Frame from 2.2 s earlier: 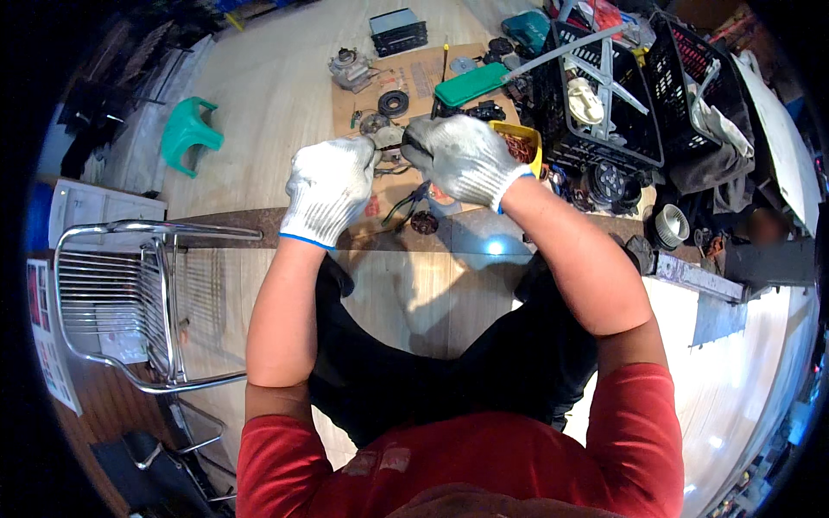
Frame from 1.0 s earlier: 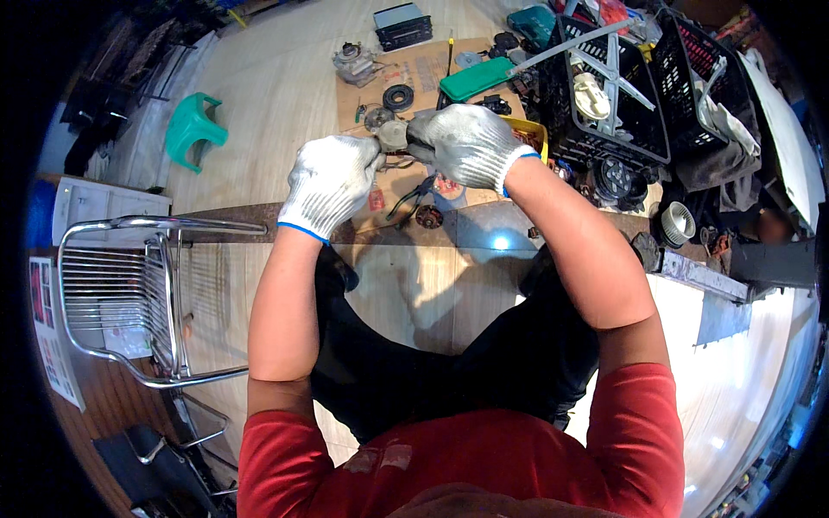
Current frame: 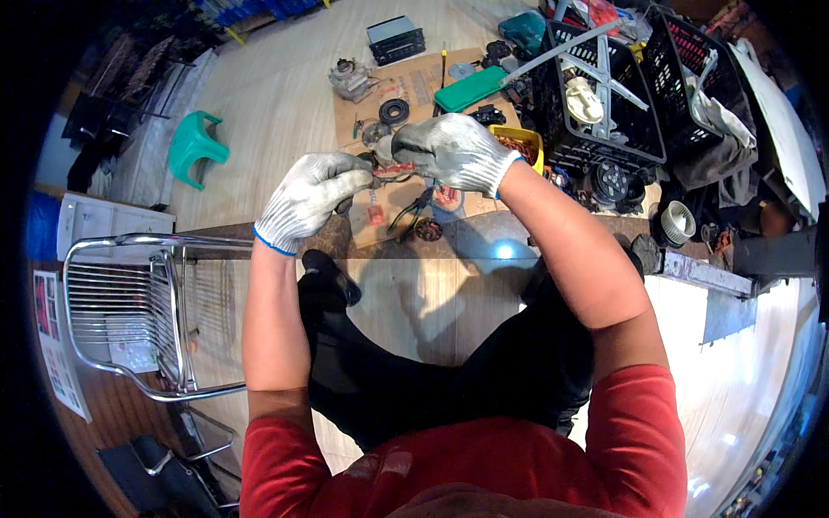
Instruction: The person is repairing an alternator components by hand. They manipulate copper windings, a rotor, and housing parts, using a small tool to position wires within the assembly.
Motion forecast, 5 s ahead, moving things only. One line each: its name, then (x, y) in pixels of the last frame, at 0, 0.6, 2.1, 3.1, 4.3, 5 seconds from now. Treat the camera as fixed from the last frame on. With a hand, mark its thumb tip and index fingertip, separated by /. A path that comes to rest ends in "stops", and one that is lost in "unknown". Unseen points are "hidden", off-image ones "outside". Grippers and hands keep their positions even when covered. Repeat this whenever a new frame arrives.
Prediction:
small bundle of copper wire: (392, 170) (375, 145) hidden hidden (412, 127) (398, 157)
left hand: (369, 178)/(368, 182) (358, 154)/(348, 156) (415, 244)/(418, 220) (420, 206)/(410, 182) (381, 139)/(378, 140) (382, 165)/(370, 167)
right hand: (416, 158)/(404, 146) (396, 165)/(409, 158) (516, 176)/(513, 164) (520, 145)/(515, 123) (423, 157)/(411, 147) (431, 157)/(429, 149)

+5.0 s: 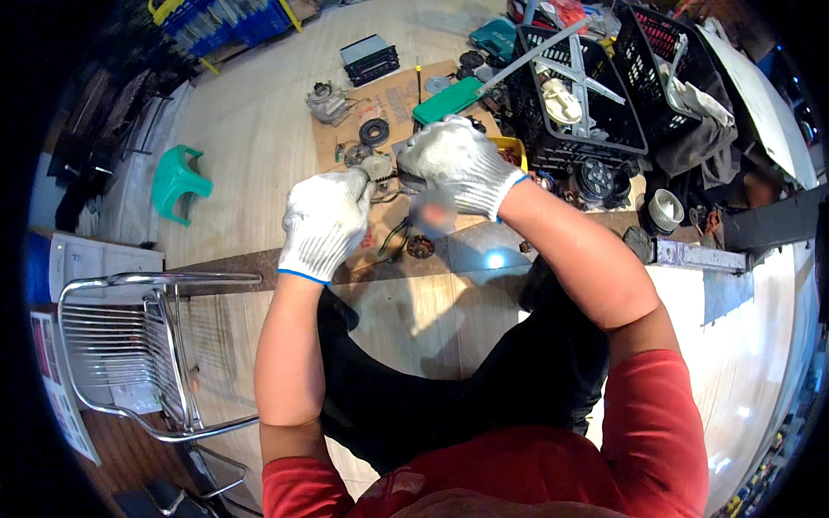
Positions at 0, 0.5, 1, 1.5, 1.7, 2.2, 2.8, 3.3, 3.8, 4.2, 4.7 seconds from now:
small bundle of copper wire: (386, 177) (370, 161) (395, 175) (401, 175) (401, 166) (405, 177) (397, 158) (408, 158) (409, 183) (392, 160) (392, 154)
left hand: (371, 188)/(359, 190) (352, 171)/(346, 172) (383, 181)/(372, 178) (383, 176)/(386, 189) (378, 178)/(385, 178) (388, 182)/(395, 187) (384, 174)/(377, 169) (389, 175)/(383, 170) (395, 195)/(379, 190) (377, 176)/(365, 179) (372, 167)/(369, 173)
right hand: (420, 175)/(416, 167) (430, 198)/(435, 185) (409, 184)/(408, 162) (416, 185)/(418, 160) (431, 181)/(417, 142) (437, 174)/(436, 166) (433, 167)/(429, 135) (431, 161)/(426, 150) (438, 164)/(430, 156) (421, 170)/(426, 162) (412, 176)/(417, 162)

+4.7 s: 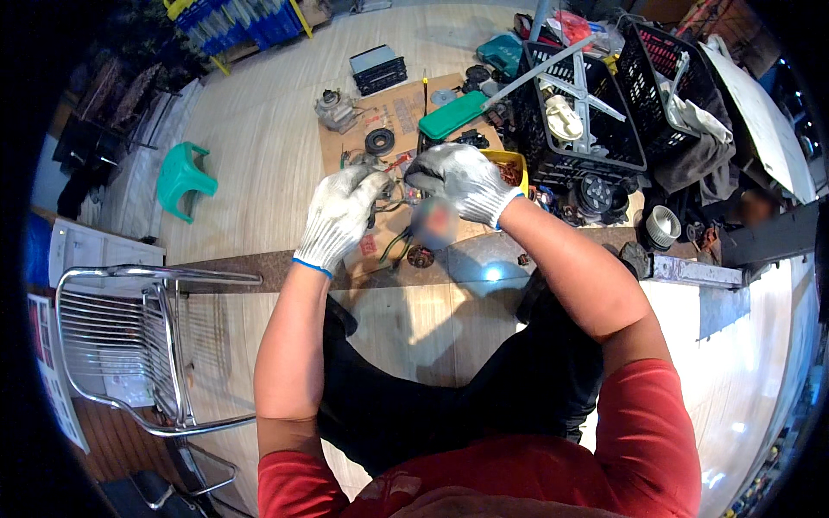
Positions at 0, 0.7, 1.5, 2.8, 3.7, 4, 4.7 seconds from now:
small bundle of copper wire: (398, 163) (409, 182) (417, 181) (409, 178) (405, 166) (405, 168) (396, 161)
left hand: (378, 175)/(375, 181) (401, 191)/(392, 190) (388, 197)/(389, 185) (387, 199)/(391, 182) (389, 182)/(380, 177) (389, 182)/(383, 178) (381, 179)/(376, 175)
right hand: (416, 185)/(421, 172) (424, 185)/(432, 174) (430, 151)/(429, 173) (423, 178)/(428, 175) (437, 155)/(437, 151) (427, 166)/(432, 169) (428, 165)/(425, 159)

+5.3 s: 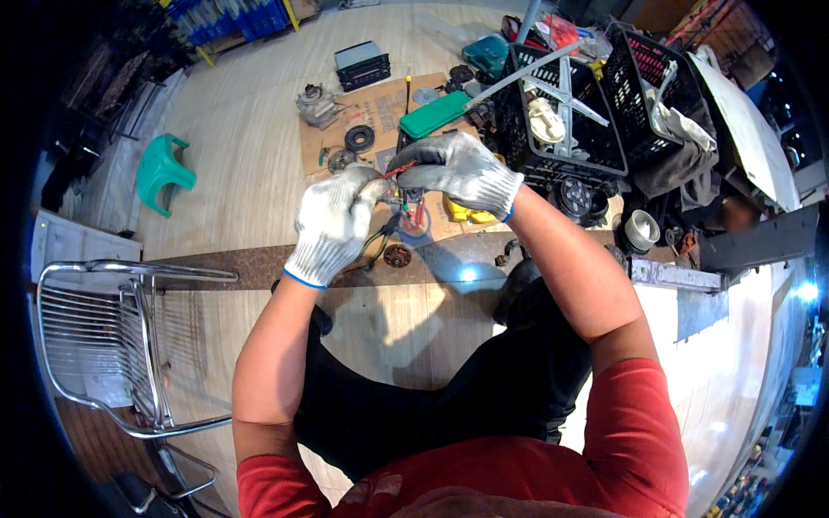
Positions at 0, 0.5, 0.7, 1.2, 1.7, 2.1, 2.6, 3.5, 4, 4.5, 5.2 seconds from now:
small bundle of copper wire: (399, 170) (392, 166) (392, 163) (407, 185) (406, 184) (375, 188) (380, 195) (384, 182) (382, 189) (376, 187) (386, 184)
left hand: (378, 185)/(377, 180) (373, 180)/(379, 191) (371, 181)/(371, 186) (384, 190)/(390, 207) (381, 190)/(383, 197) (357, 185)/(362, 197) (371, 191)/(368, 203) (373, 181)/(370, 188) (370, 184)/(372, 198) (366, 187)/(364, 174) (374, 184)/(373, 187)
right hand: (404, 183)/(396, 170) (423, 175)/(420, 140) (427, 170)/(422, 150) (417, 198)/(418, 171) (422, 187)/(417, 169) (407, 181)/(410, 174) (411, 200)/(412, 189) (416, 193)/(422, 181) (415, 199)/(414, 187) (396, 194)/(398, 185) (419, 198)/(420, 184)

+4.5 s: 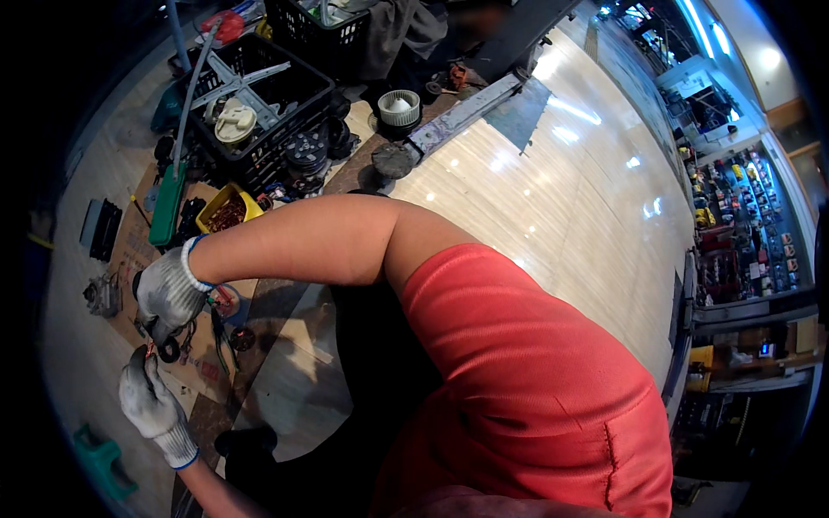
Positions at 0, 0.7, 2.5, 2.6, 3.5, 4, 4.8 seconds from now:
left hand: (144, 358)/(138, 348) (148, 345)/(154, 344) (137, 362)/(145, 360) stops
right hand: (162, 336)/(162, 323) (176, 319)/(170, 305) (164, 322)/(160, 307) (165, 319)/(160, 304) (163, 312)/(156, 305) (164, 308)/(159, 299) (161, 310)/(157, 298)

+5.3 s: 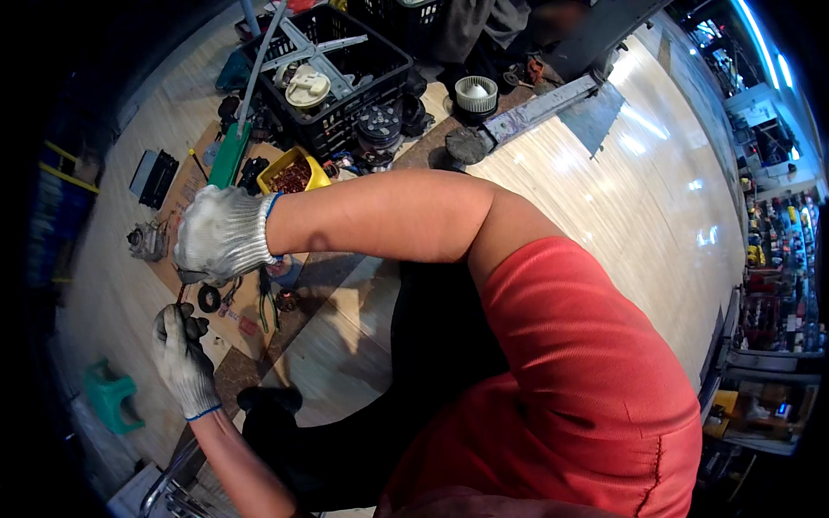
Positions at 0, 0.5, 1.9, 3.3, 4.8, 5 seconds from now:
small bundle of copper wire: (181, 293) (181, 289) (196, 272) hidden hidden hidden
left hand: (166, 307)/(182, 304) (167, 304)/(180, 306) (180, 295)/(183, 293) (191, 320)/(186, 322) (176, 334)/(175, 347) (177, 331)/(180, 344)
right hand: (211, 262)/(209, 248) (217, 256)/(213, 245) (216, 247)/(207, 225) (246, 181)/(269, 160) (326, 235)/(323, 223) (313, 269)/(316, 252)

